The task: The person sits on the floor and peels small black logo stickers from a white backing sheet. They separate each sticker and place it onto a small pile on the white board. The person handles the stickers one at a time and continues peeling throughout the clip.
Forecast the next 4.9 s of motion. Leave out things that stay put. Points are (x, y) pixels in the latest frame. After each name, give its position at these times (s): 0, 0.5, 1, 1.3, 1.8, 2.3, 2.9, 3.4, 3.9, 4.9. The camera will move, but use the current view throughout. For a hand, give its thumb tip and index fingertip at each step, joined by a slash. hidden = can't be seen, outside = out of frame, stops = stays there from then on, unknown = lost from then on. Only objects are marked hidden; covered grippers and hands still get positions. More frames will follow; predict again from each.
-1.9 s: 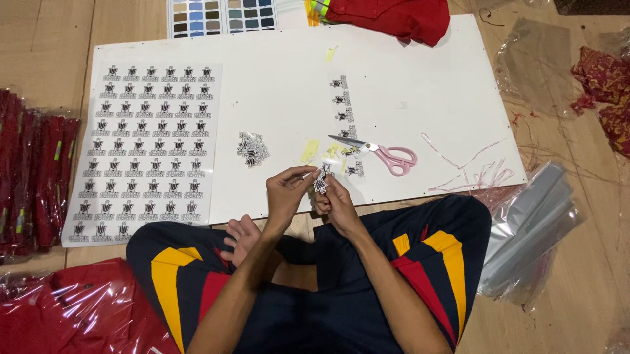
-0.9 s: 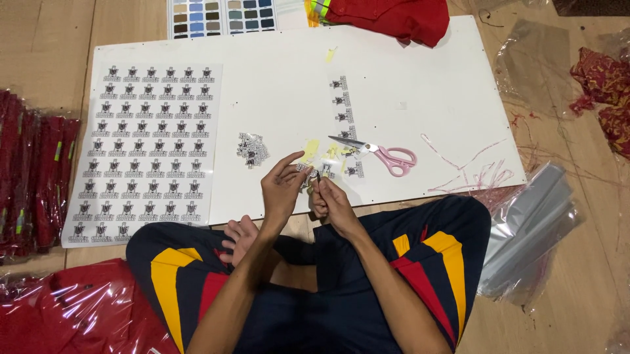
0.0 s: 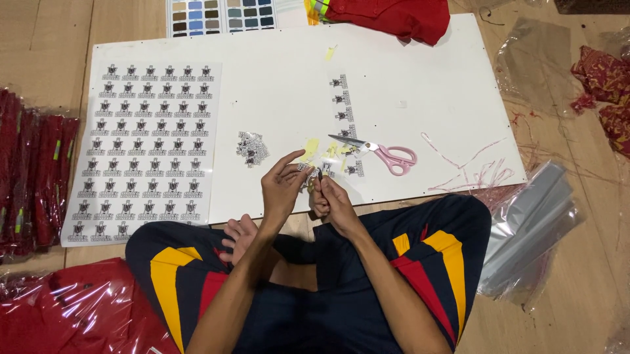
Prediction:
small black logo sticker: (306, 176) (306, 175) (302, 170) (299, 170) (310, 177) (313, 169) (299, 161) (306, 164) stops
small black-bladed thread snips: (320, 180) (320, 180) (316, 181) (316, 181) (335, 176) (336, 172) (322, 177) stops
left hand: (310, 171)/(301, 151) (310, 170)/(300, 150) (309, 168)/(295, 147) (309, 169)/(298, 153) (318, 177)/(309, 159) (316, 175)/(312, 169) (306, 166)/(301, 163) (312, 170)/(305, 166) stops
right hand: (324, 179)/(315, 189) (324, 179)/(316, 190) (321, 181)/(313, 191) (320, 181)/(314, 191) (320, 182)/(319, 177) (324, 176)/(326, 184) (325, 177)/(311, 178) (323, 178)/(311, 188) stops

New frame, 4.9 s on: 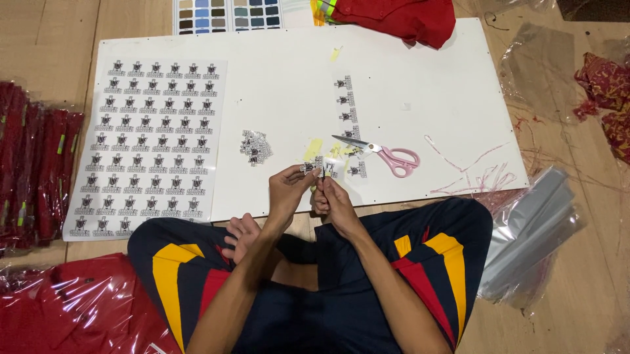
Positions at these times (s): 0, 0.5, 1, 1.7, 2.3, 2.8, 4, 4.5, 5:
small black logo sticker: (312, 166) (311, 174) (312, 174) (311, 176) (313, 179) (313, 179) (321, 169) stops
small black-bladed thread snips: (323, 180) (322, 181) (323, 180) (320, 181) (322, 181) (322, 181) (341, 173) stops
right hand: (327, 180)/(319, 190) (325, 181)/(317, 192) (325, 181)/(316, 190) (324, 181)/(317, 192) (325, 181)/(320, 192) (326, 182)/(320, 191) (328, 175)/(326, 175) stops

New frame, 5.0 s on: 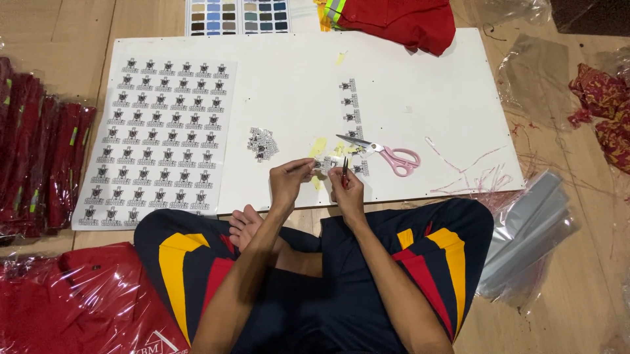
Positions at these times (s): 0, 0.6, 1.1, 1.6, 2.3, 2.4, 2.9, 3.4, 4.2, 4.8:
small black logo sticker: (322, 167) (237, 144) stops
small black logo sticker: (337, 162) (337, 162) (336, 168) (334, 169) (324, 173) (323, 173) (323, 168) (316, 159) stops
small black-bladed thread snips: (345, 171) (349, 171) (352, 179) (345, 172) (347, 171) (348, 171) (350, 169) (344, 172) (325, 178) (326, 178)
left hand: (314, 163)/(312, 157) (269, 159)/(267, 154) (327, 188)/(333, 177) (324, 185)/(325, 184) (320, 174)/(318, 160) (319, 176)/(318, 157) (317, 170)/(312, 160) stops
right hand: (331, 173)/(331, 172) (335, 173)/(334, 173) (345, 177)/(349, 166) (335, 177)/(343, 163) (338, 173)/(336, 169) (341, 173)/(336, 168) (338, 171)/(337, 170) (337, 170)/(331, 165) (328, 177)/(316, 180) (330, 176)/(319, 184)

